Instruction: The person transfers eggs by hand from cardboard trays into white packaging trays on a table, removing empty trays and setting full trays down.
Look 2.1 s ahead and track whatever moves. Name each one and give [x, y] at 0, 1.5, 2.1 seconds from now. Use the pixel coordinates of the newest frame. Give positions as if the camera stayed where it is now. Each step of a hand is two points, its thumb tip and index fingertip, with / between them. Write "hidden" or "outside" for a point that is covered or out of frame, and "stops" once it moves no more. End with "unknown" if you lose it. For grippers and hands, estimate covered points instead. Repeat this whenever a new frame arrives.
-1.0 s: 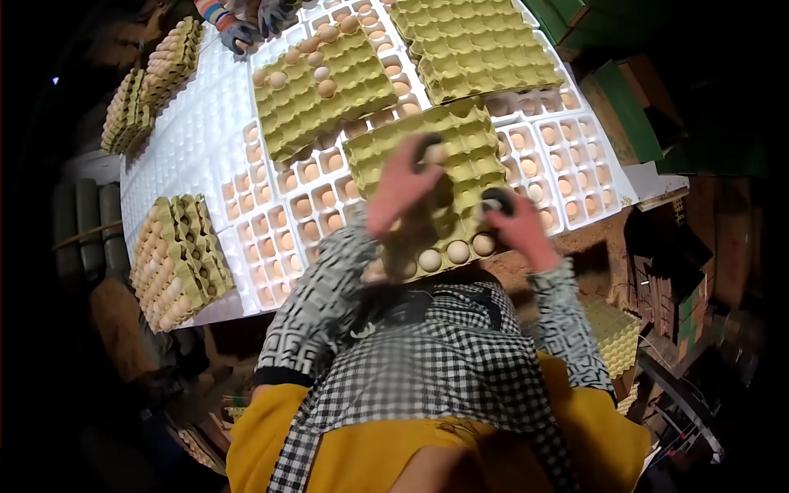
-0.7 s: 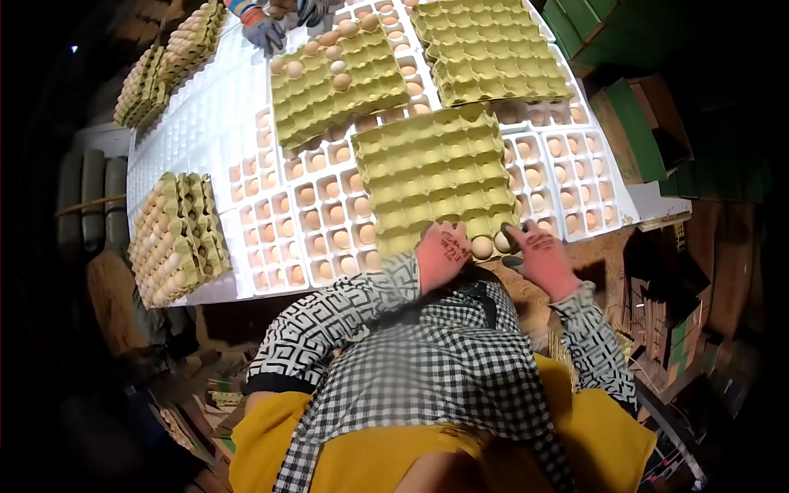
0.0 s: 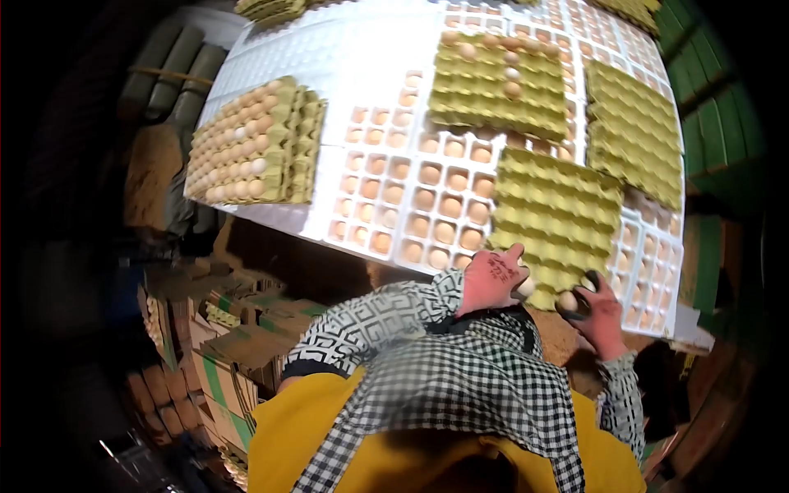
handful of eggs: [525, 287] [362, 72] [353, 68]
left hand: [512, 292]/[514, 270] [370, 78]/[363, 66] [501, 280]/[503, 273]
right hand: [571, 313]/[579, 288] [439, 130]/[446, 105] [531, 309]/[553, 274]

